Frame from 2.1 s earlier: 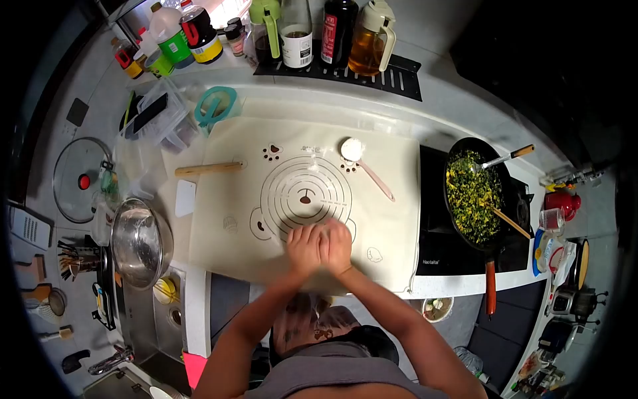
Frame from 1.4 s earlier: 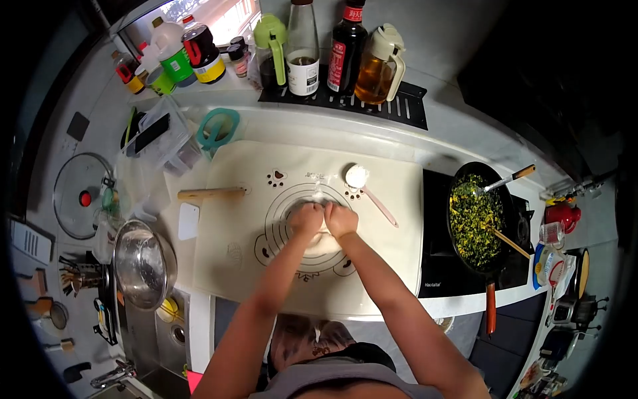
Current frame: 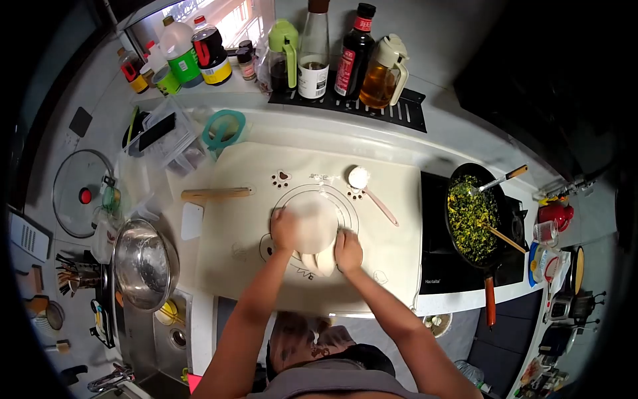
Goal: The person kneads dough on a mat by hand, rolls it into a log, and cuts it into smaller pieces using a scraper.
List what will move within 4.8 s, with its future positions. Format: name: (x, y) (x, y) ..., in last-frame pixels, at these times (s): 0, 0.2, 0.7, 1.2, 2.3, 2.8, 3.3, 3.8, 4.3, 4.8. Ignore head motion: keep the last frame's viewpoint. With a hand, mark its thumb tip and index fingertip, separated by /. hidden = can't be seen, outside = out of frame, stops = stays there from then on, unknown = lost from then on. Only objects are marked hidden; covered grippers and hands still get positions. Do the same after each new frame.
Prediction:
lump of white dough: (315, 239) (313, 242) (324, 267) (323, 234) (328, 239) (327, 267) (323, 236) (322, 252) (322, 251) (316, 244)
left hand: (295, 209)/(290, 207) (296, 212)/(302, 216) (331, 262)/(330, 253) (321, 213)/(319, 210) (332, 212)/(326, 217) (327, 262)/(324, 251) (319, 220)/(319, 220) (322, 245)/(320, 241) (313, 239)/(313, 234) (318, 225)/(314, 225)
right hand: (341, 233)/(342, 228) (329, 204)/(320, 211) (334, 253)/(334, 244) (330, 206)/(331, 214) (337, 208)/(337, 218) (329, 261)/(333, 248) (330, 214)/(329, 223) (333, 254)/(334, 243) (334, 240)/(333, 240) (332, 234)/(335, 235)

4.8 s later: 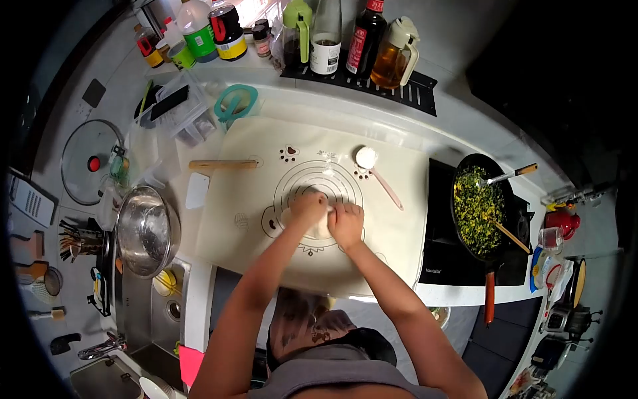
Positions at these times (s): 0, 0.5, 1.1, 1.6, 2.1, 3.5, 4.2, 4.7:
lump of white dough: (318, 219) (319, 221) (313, 218) (304, 223) (307, 203) (295, 223) (285, 240) (288, 228)
left hand: (322, 200)/(318, 201) (327, 216)/(327, 210) (318, 187)/(311, 194) (298, 216)/(298, 210) (298, 180)/(295, 188) (279, 187)/(277, 190) (261, 211)/(254, 213) (277, 185)/(275, 190)
right hand: (335, 210)/(338, 212) (331, 215)/(330, 209) (327, 208)/(329, 208) (307, 218)/(310, 208) (312, 179)/(315, 190) (301, 218)/(316, 215) (289, 230)/(302, 234) (296, 219)/(310, 226)

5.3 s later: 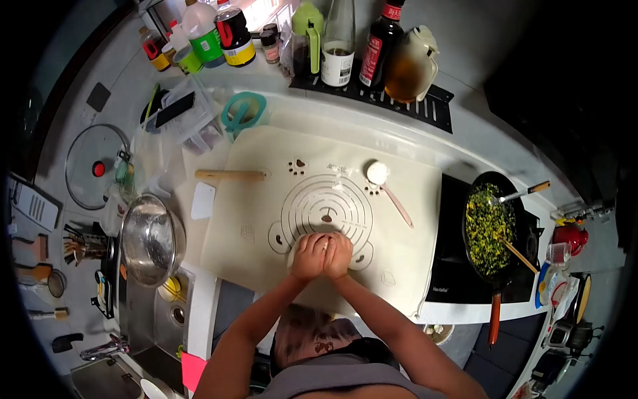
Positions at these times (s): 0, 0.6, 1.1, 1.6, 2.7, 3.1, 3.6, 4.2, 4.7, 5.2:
lump of white dough: (317, 259) (323, 230) (318, 247) (323, 220) (319, 209) (319, 242) (316, 226) (317, 238) (315, 229) (309, 230)
left hand: (329, 249)/(327, 239) (325, 188)/(323, 198) (325, 249)/(324, 237) (317, 195)/(313, 200) (310, 188)/(306, 198) (321, 231)/(319, 227) (311, 214)/(313, 208) (320, 227)/(318, 223) (310, 216)/(311, 211) (300, 196)/(299, 196)
right hand: (331, 240)/(328, 236) (334, 195)/(338, 196) (324, 248)/(326, 232) (330, 189)/(331, 200) (325, 185)/(327, 196) (327, 245)/(331, 233) (320, 214)/(321, 207) (325, 237)/(329, 229) (324, 214)/(324, 211) (323, 224)/(326, 222)

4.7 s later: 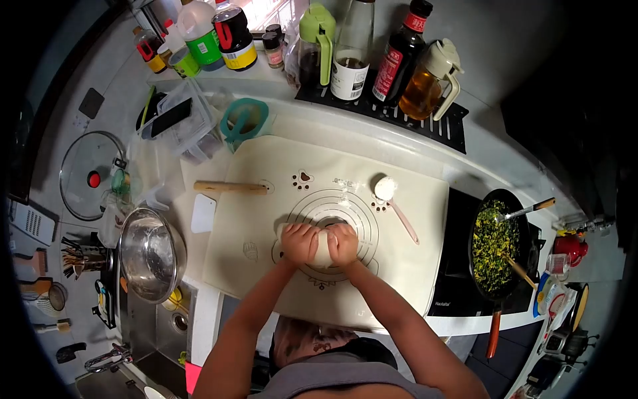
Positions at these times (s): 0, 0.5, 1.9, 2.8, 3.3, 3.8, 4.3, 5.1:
lump of white dough: (321, 248) (314, 250) (320, 249) (336, 273) (337, 283) (333, 264) (330, 247) (326, 253)
left hand: (316, 235)/(317, 230) (306, 213)/(303, 212) (325, 196)/(317, 206) (346, 234)/(342, 233) (347, 248)/(344, 247) (339, 239)/(335, 237) (337, 213)/(333, 211) (321, 243)/(324, 239)
right hand: (330, 234)/(330, 229) (329, 246)/(332, 243) (338, 222)/(334, 226) (347, 239)/(346, 237) (350, 250)/(346, 249) (339, 238)/(337, 234) (345, 222)/(345, 225) (332, 238)/(333, 237)

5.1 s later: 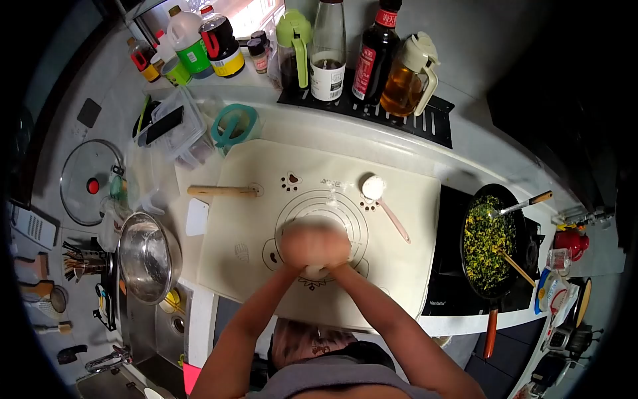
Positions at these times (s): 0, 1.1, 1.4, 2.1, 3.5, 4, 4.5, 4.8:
lump of white dough: (315, 253) (313, 265) (314, 251) (308, 273) (308, 258) (314, 243) (306, 265) (307, 241)
left hand: (310, 244)/(313, 239) (308, 256)/(313, 249) (307, 227)/(310, 226) (302, 264)/(305, 258) (298, 236)/(301, 236) (310, 206)/(306, 215) (304, 262)/(302, 252) (305, 214)/(302, 219)
right hand: (321, 239)/(323, 237) (321, 255)/(320, 247) (325, 229)/(325, 236) (316, 265)/(319, 255) (324, 247)/(323, 240) (320, 228)/(327, 227) (319, 256)/(322, 246) (325, 225)/(324, 222)

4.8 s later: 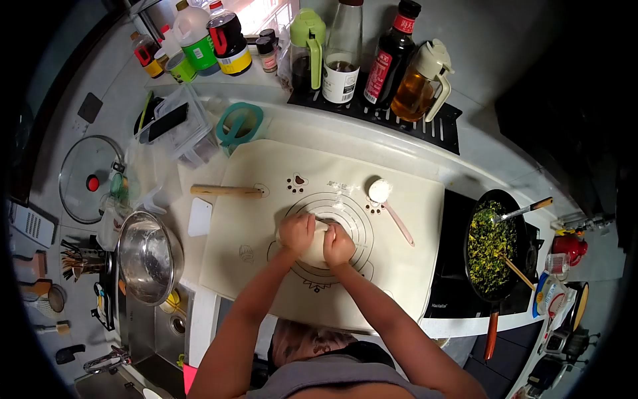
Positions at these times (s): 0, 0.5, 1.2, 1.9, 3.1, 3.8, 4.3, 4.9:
lump of white dough: (313, 243) (313, 250) (322, 260) (315, 270) (318, 260) (318, 259) (316, 260) (315, 250)
left hand: (312, 216)/(308, 221) (312, 206)/(306, 214) (280, 238)/(291, 239) (304, 243)/(308, 242) (311, 211)/(306, 224) (319, 232)/(315, 233) (318, 227)/(317, 225) (311, 232)/(309, 227)
right hand: (332, 227)/(330, 224) (328, 246)/(336, 234) (365, 271)/(369, 255) (324, 268)/(327, 274) (326, 221)/(330, 224) (321, 233)/(322, 231) (322, 240)/(323, 236) (318, 226)/(319, 229)

